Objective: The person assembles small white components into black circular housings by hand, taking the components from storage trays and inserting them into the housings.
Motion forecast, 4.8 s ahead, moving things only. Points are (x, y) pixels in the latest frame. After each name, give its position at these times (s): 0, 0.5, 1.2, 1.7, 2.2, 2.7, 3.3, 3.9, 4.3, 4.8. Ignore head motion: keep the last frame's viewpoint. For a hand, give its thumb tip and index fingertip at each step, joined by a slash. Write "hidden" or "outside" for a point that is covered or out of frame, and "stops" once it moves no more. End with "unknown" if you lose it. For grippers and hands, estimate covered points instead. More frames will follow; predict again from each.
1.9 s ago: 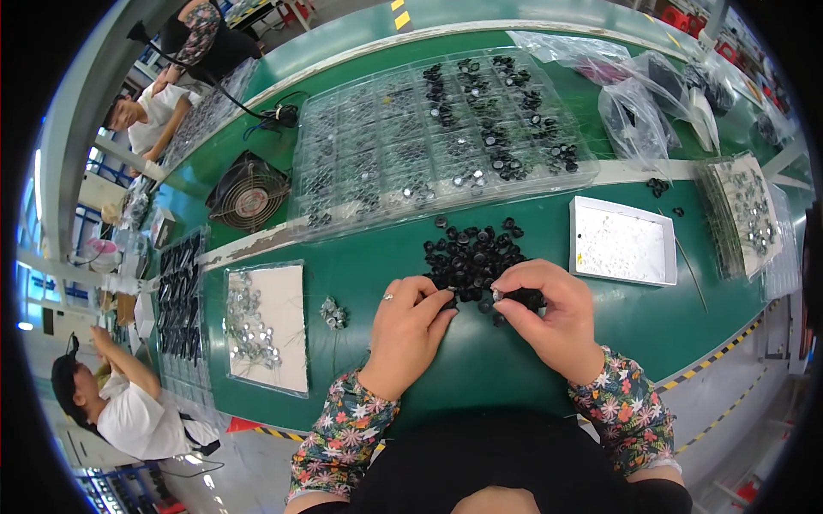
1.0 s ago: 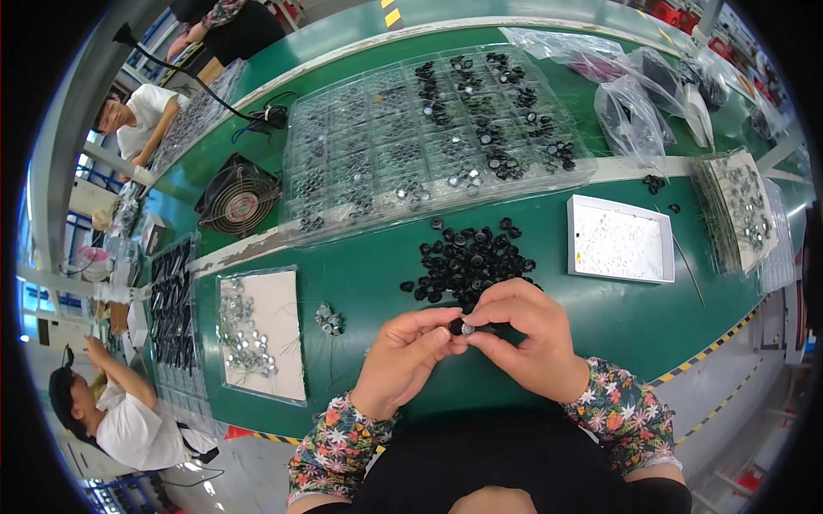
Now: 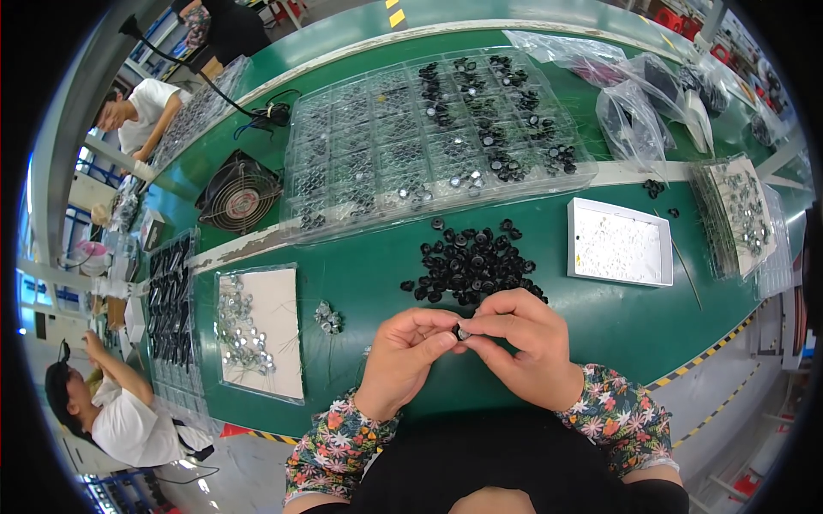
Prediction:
black circular housing: (458, 332) (456, 335) (461, 340) (460, 345) (453, 326) (461, 332) (455, 332) (451, 336) (451, 341) (453, 355)
left hand: (451, 340)/(456, 321) (455, 344)/(456, 329) (457, 351)/(459, 332) (458, 363)/(459, 343) (447, 335)/(451, 316) (461, 338)/(462, 325) (457, 340)/(464, 312) (456, 347)/(460, 320) (438, 342)/(445, 334) (422, 353)/(426, 349)
right hand: (476, 340)/(476, 325) (471, 344)/(471, 329) (470, 347)/(471, 332) (468, 353)/(474, 333) (467, 335)/(471, 322) (478, 335)/(485, 331) (476, 338)/(476, 328) (495, 350)/(482, 329) (497, 358)/(482, 332) (507, 378)/(501, 363)

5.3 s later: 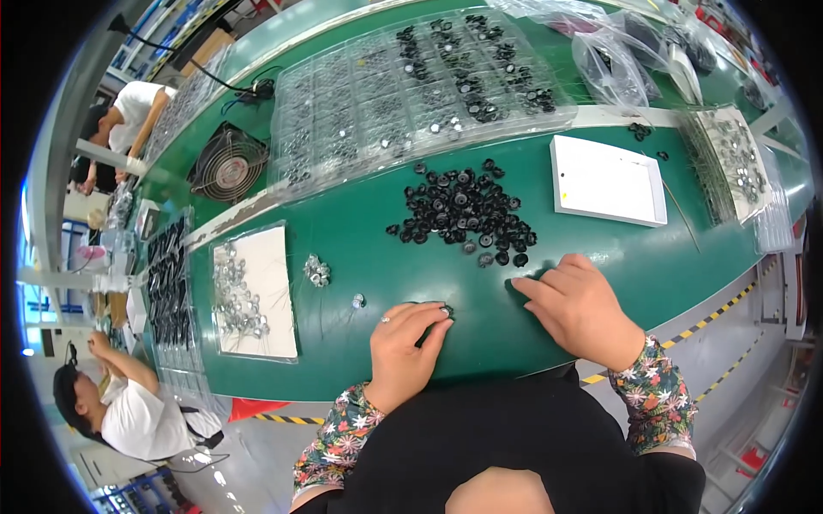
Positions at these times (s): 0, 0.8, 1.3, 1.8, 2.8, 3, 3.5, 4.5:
small silver-white round component: (359, 302) (359, 302) (364, 304) (393, 309) (418, 290) (428, 271) (427, 275) (422, 264)
left hand: (451, 321)/(449, 316) (432, 325)/(425, 314) (370, 315)/(365, 301) (401, 319)/(399, 299) (368, 309)/(366, 287) (360, 299)/(355, 276) (424, 277)/(432, 258) (421, 269)/(423, 255)
right hand: (539, 306)/(526, 288) (485, 324)/(477, 309) (460, 320)/(453, 308) (419, 307)/(405, 298) (432, 293)/(433, 283) (435, 274)/(438, 269) (439, 274)/(441, 255) (449, 278)/(444, 260)

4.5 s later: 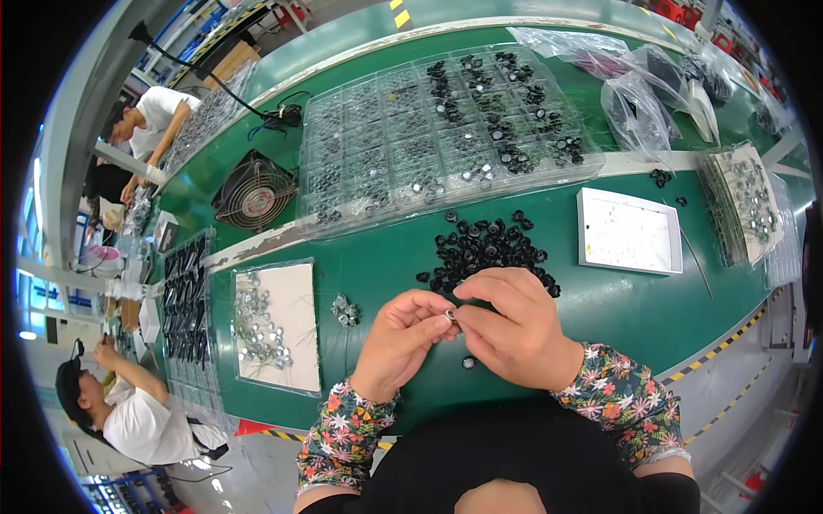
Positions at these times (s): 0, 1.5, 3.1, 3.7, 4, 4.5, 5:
small silver-white round component: (450, 315) hidden (458, 310) (459, 313) (443, 302) (445, 296) (457, 308)
left hand: (448, 319)/(451, 305) (467, 305)/(474, 303) (447, 307)/(453, 300) (450, 312)/(457, 303) (431, 303)/(447, 289) (431, 294)/(451, 290) (452, 309)/(462, 303)
right hand: (476, 329)/(473, 314) (478, 319)/(470, 307) (473, 312)/(480, 306) (483, 308)/(485, 304) (594, 238)/(595, 235) (632, 217)/(630, 202) (475, 312)/(473, 300)

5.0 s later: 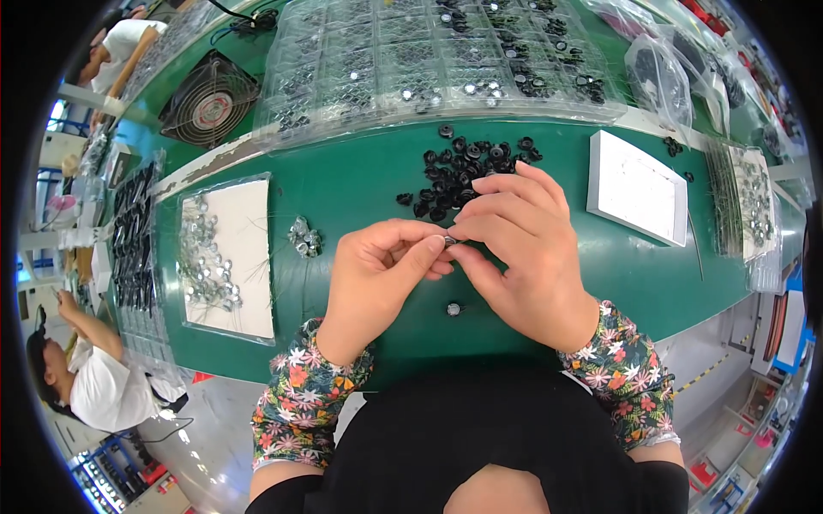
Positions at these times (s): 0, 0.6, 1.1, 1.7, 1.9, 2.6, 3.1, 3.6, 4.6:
small silver-white round component: (447, 240) (453, 246) (448, 245) (442, 253) (443, 248) (447, 267) (495, 219) (485, 218) (465, 246)
left hand: (440, 241)/(453, 235) (452, 257)/(456, 231) (449, 264)/(446, 237) (448, 266)/(445, 243) (445, 262)/(443, 237) (449, 282)/(453, 253) (432, 154)/(447, 136) (416, 149)/(418, 146) (440, 250)/(462, 213)
right hand: (469, 247)/(471, 232) (473, 243)/(476, 238) (474, 245)/(471, 239) (471, 253)/(470, 230) (472, 256)/(473, 230) (466, 275)/(465, 258) (510, 232)/(514, 217) (503, 229)/(503, 217) (481, 257)/(491, 235)

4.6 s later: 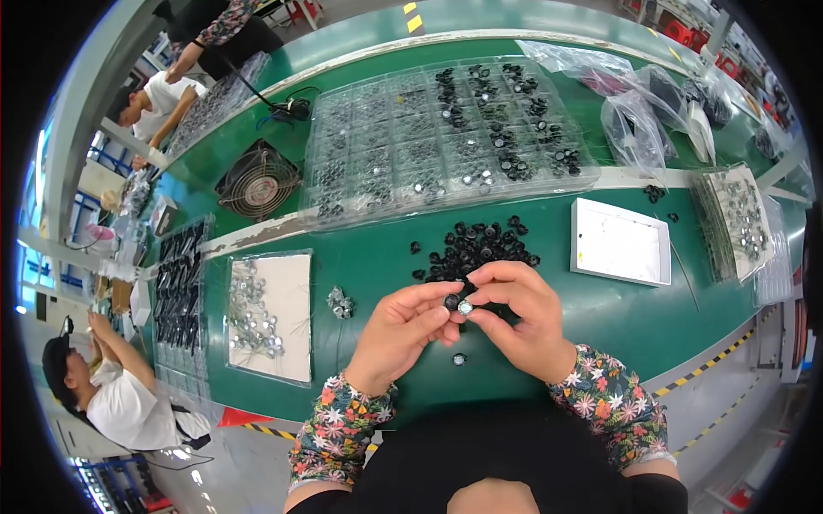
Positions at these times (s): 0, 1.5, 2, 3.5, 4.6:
black circular housing: (453, 302) (461, 315) (464, 317) (461, 311) (462, 302)
left hand: (446, 311)/(463, 282) (458, 330)/(466, 304) (459, 333)/(467, 310) (461, 324)/(470, 297) (460, 313)/(469, 291)
right hand: (478, 315)/(483, 297) (477, 324)/(481, 311) (471, 330)/(481, 309) (476, 317)/(482, 307) (475, 310)/(484, 304)

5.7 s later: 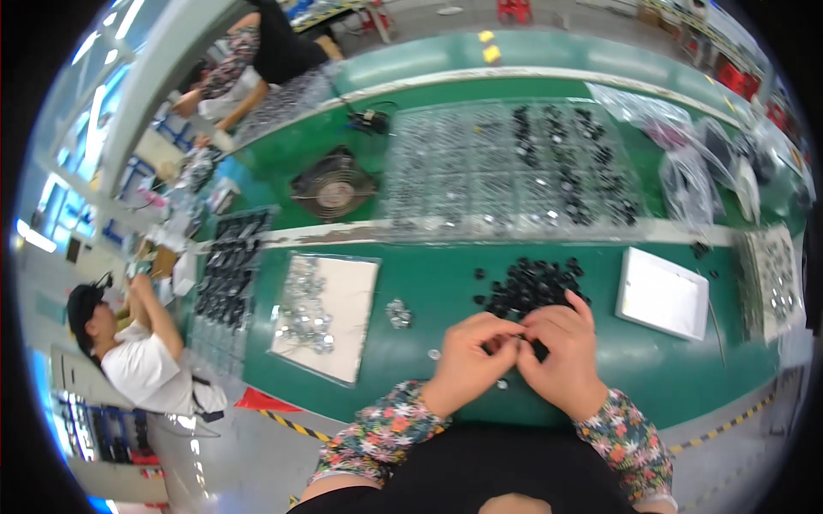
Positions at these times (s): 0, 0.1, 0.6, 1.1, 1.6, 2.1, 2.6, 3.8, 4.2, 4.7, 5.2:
black circular housing: hidden hidden (520, 336) (513, 328) (513, 334) hidden hidden hidden (512, 379) stops
small silver-white round component: (433, 355) (433, 355) (433, 355) (433, 355) (433, 355) (433, 355) (433, 355) (472, 359) (490, 346) (503, 339) (503, 327)
left hand: (521, 340)/(528, 329) (525, 344)/(531, 331) (527, 346)/(538, 329) (512, 343)/(523, 312) (508, 347)/(520, 322) (493, 334)/(506, 319) (509, 375)/(520, 358) (476, 366)/(476, 352) (446, 345)/(454, 331) (507, 346)/(512, 330) (495, 327)/(502, 323)
right hand: (531, 341)/(536, 339) (536, 341)/(539, 340) (538, 337)/(538, 336) (527, 343)/(527, 334) (536, 343)/(532, 335) (564, 358)/(560, 351) (565, 371)/(560, 360) (484, 364)/(486, 359) (502, 349)/(500, 346) (511, 340)/(507, 340) (518, 338)/(523, 329)

